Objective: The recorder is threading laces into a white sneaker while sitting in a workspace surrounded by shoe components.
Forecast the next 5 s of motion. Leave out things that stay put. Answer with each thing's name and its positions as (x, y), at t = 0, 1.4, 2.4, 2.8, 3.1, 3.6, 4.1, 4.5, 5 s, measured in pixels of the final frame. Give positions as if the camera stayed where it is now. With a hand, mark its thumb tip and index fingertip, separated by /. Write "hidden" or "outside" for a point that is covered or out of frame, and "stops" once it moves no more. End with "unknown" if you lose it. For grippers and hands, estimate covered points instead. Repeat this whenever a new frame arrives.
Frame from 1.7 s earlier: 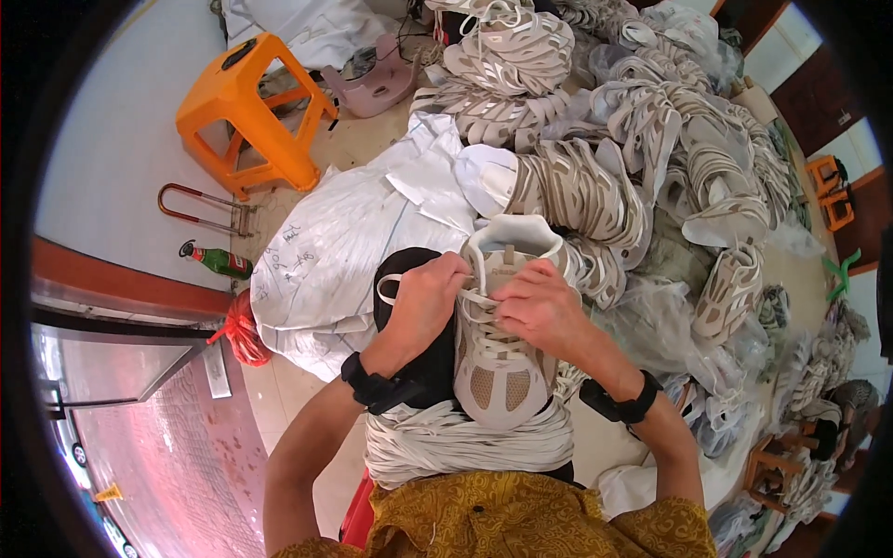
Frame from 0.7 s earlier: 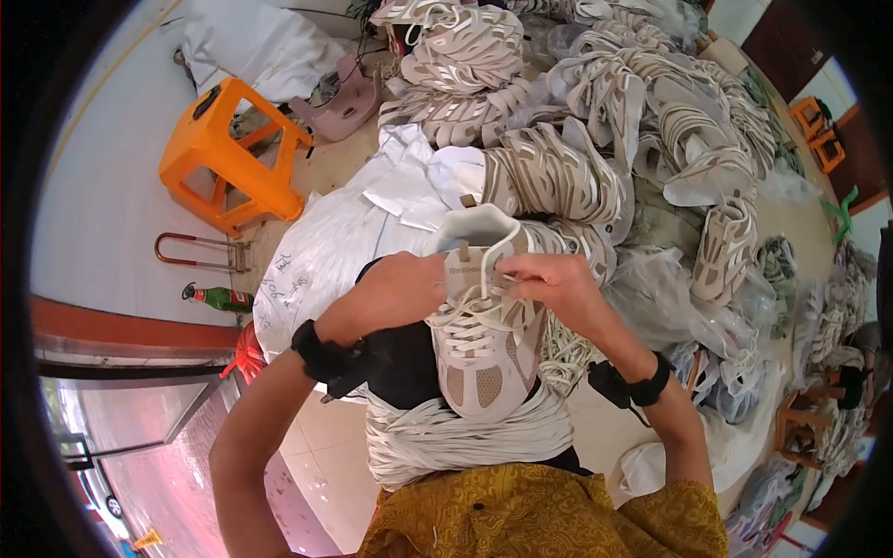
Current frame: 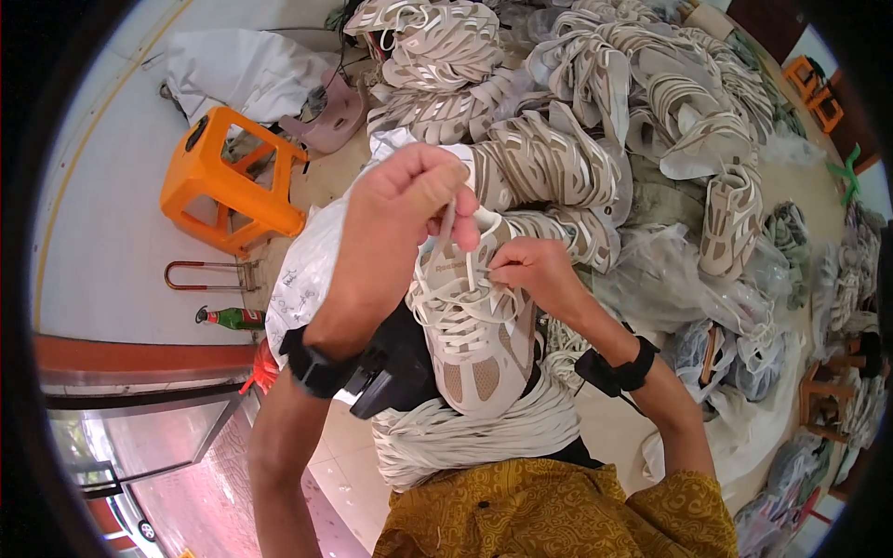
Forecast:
laced beige and white sneaker upper: (474, 318) (478, 317) (476, 304) (475, 307) (395, 268) (361, 251) (395, 186) (392, 210) (389, 243)
white shoelace: (466, 286) (478, 295) (426, 265) (449, 316) (340, 268) (309, 260) hidden hidden hidden
unlaced beige and white sneaker upper: hidden hidden hidden hidden (508, 250) (495, 249) (478, 228) (424, 199) (464, 324)
left hand: (459, 179)/(464, 194) (468, 264)/(472, 264) (296, 189)/(295, 189) (473, 252)/(460, 246) (328, 202)/(340, 204) (282, 194)/(300, 192) (333, 177)/(338, 177) (356, 225)/(364, 227) (414, 300)/(408, 278)
right hand: (499, 276)/(499, 272) (493, 271)/(487, 251) (541, 246)/(527, 230) (520, 275)/(511, 259) (524, 262)/(517, 249) (499, 278)/(502, 281) (507, 217)/(507, 215) (490, 173)/(471, 171) (502, 347)/(492, 334)

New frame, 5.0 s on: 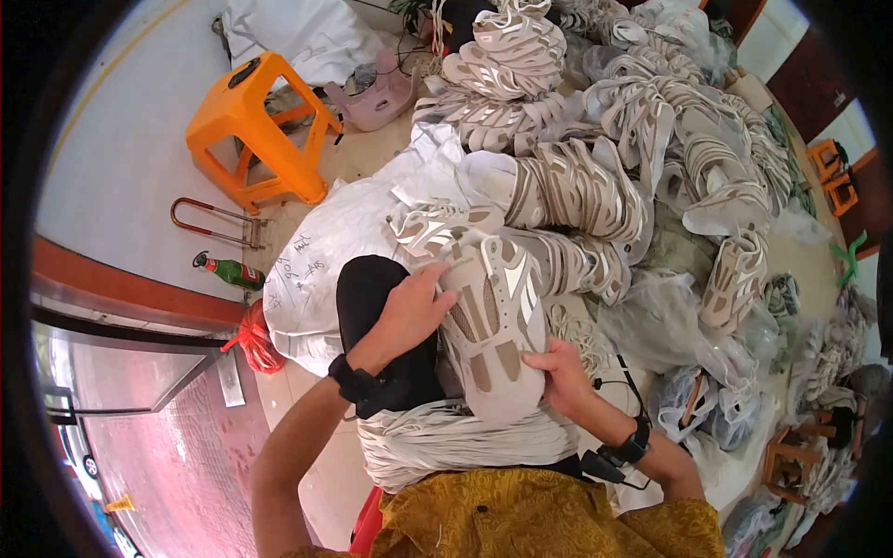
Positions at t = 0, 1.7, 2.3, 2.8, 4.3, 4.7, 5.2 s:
white shoelace: hidden (606, 356) (556, 320) (537, 310) (495, 347) stops
left hand: (452, 290)/(448, 268) (480, 428)/(477, 435) (490, 366)/(486, 381) (488, 328)/(503, 341) (505, 411)/(519, 379) stops
right hand: (526, 353)/(516, 339) (751, 259)/(750, 263) (626, 287)/(622, 296) (576, 317)/(571, 285) (512, 336)/(515, 336) (511, 338)/(513, 336) (512, 335)/(510, 328)

